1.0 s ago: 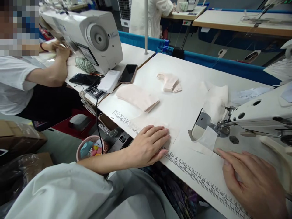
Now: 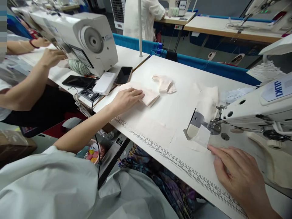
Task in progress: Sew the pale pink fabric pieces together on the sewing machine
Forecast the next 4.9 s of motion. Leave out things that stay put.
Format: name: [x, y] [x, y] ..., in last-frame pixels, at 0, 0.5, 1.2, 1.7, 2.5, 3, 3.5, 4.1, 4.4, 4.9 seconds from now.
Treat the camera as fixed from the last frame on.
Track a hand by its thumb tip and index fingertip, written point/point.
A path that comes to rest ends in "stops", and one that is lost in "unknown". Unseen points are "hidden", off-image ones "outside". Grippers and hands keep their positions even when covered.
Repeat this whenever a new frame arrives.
long pale pink fabric piece: [153, 129] [153, 129] [152, 129] [155, 131] [185, 137] [185, 139] [187, 139] [188, 139] [187, 140] [185, 139]
left hand: [139, 99]/[144, 96] [132, 121]/[138, 116] [161, 160]/[169, 147] [171, 128]/[167, 126] [207, 129]/[203, 131] [203, 127]/[201, 128] stops
right hand: [217, 156]/[207, 148] [217, 155]/[207, 149] [186, 141]/[174, 130] [204, 145]/[192, 137] [216, 155]/[204, 149] [214, 153]/[201, 148] [214, 152]/[202, 148] [217, 153]/[203, 149] [220, 144]/[211, 134] [211, 142]/[209, 132]

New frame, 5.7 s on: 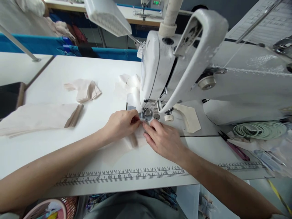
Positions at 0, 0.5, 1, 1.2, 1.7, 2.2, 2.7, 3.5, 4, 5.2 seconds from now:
long pale pink fabric piece: [125, 144] [119, 138] [122, 139] [122, 139] [122, 139] [122, 140] [118, 137] stops
small sheer pale pink fabric piece: [190, 117] [190, 117] [190, 117] [190, 117] [190, 117] [190, 117] [190, 117] [191, 116] [191, 116] [232, 201]
left hand: [138, 120]/[135, 122] [117, 132]/[119, 123] [116, 151]/[120, 147] [113, 151]/[117, 150] [113, 151]/[116, 152] [113, 162]/[121, 158] [127, 170]/[140, 164] [188, 133]/[191, 125] [187, 130]/[190, 126] [209, 139]/[209, 146]
right hand: [146, 131]/[143, 123] [145, 131]/[142, 122] [152, 131]/[142, 122] [152, 131]/[142, 123] [152, 131]/[142, 122] [152, 131]/[142, 122] [164, 129]/[154, 123] [200, 122]/[199, 128] [200, 122]/[199, 127] [251, 199]/[244, 200]

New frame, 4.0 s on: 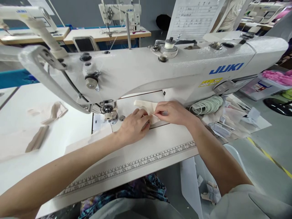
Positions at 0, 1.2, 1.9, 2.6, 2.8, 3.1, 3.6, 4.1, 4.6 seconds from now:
small sheer pale pink fabric piece: [151, 110] [155, 171] [141, 161] [140, 158] [140, 158] [141, 156] [127, 161] [95, 162] [97, 147]
left hand: [147, 123]/[151, 118] [148, 125]/[158, 131] [142, 193]/[143, 167] [139, 194]/[140, 168] [140, 195]/[139, 168] [132, 188]/[130, 163] [118, 190]/[120, 168] [92, 155]/[91, 161] [98, 126]/[95, 130]
right hand: [157, 113]/[158, 118] [157, 161]/[161, 164] [152, 151]/[139, 148] [147, 157]/[137, 149] [147, 156]/[137, 149] [154, 149]/[150, 142] [138, 151]/[137, 153] [96, 165]/[95, 149] [99, 145]/[97, 149]

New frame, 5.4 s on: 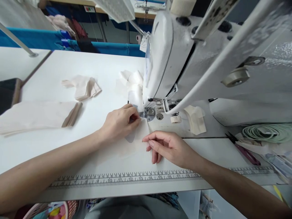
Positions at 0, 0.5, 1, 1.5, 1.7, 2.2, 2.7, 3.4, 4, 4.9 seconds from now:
long pale pink fabric piece: [116, 142] [116, 142] [116, 142] [116, 142] [116, 142] [116, 142] [119, 135] [121, 127] [121, 126] [122, 124]
small sheer pale pink fabric piece: [138, 136] [139, 137] [139, 136] [138, 136] [138, 136] [138, 137] [142, 132] [143, 126] [143, 126] [145, 124]
left hand: [139, 118]/[136, 120] [139, 118]/[136, 120] [139, 118]/[136, 120] [139, 118]/[135, 121] [139, 118]/[135, 121] [137, 118]/[136, 119] [142, 140]/[144, 126] [141, 133]/[144, 120] stops
right hand: [147, 142]/[143, 144] [149, 142]/[145, 149] [154, 132]/[148, 124] [151, 133]/[145, 122] [148, 134]/[145, 124] [147, 133]/[145, 125] [148, 132]/[145, 124] [149, 125]/[145, 117] [149, 126]/[146, 118] [157, 118]/[157, 117]

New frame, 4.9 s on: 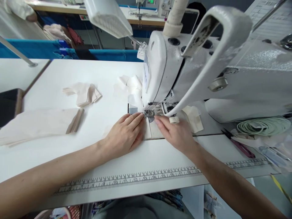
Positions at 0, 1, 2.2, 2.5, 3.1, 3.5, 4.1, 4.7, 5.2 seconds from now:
left hand: [143, 133]/[144, 120] [144, 137]/[145, 125] [145, 138]/[146, 138] [145, 139]/[145, 139] [145, 138]/[146, 138] [144, 137]/[144, 138] [145, 138]/[145, 139] [144, 135]/[144, 136] [144, 134]/[144, 136]
right hand: [157, 119]/[156, 119] [156, 133]/[153, 132] [155, 137]/[152, 135] [159, 140]/[156, 141] [159, 141]/[158, 143] [159, 141]/[158, 143] [159, 142]/[154, 141] stops

